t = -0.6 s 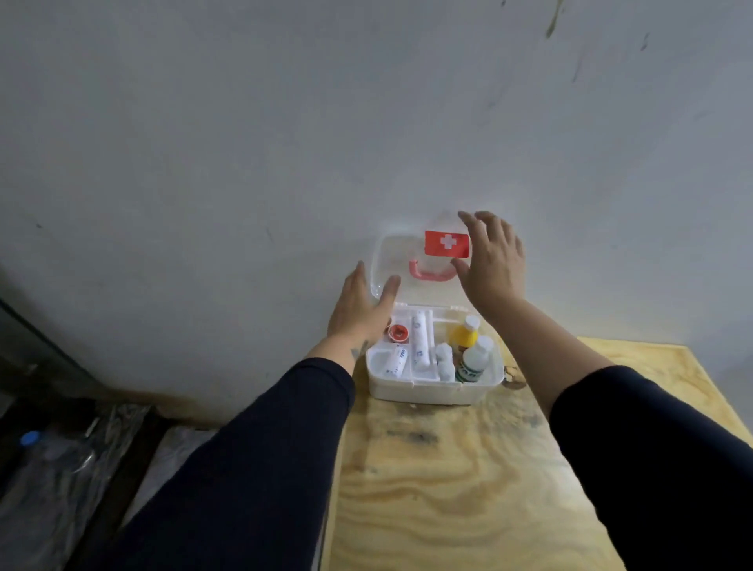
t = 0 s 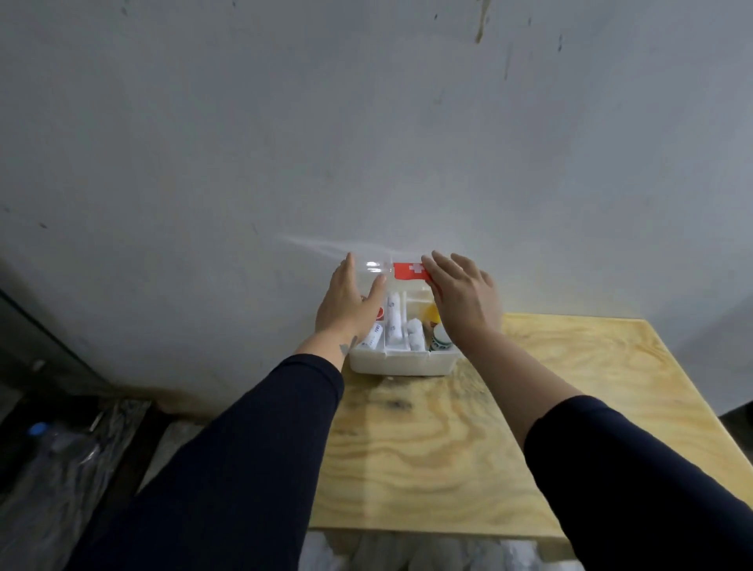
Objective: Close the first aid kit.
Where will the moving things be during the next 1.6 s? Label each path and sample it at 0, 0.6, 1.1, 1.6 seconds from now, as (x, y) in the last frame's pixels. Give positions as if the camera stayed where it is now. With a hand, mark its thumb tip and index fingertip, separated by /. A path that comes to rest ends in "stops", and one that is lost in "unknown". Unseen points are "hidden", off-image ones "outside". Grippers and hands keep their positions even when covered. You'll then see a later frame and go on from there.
clear first aid kit lid with red handle: (402, 278) (409, 323) (408, 321) (409, 304)
left hand: (381, 270)/(348, 249) (387, 342)/(352, 308) (402, 346)/(384, 297) (401, 328)/(387, 280)
right hand: (430, 277)/(426, 256) (425, 358)/(425, 338) (415, 355)/(434, 307) (416, 334)/(433, 291)

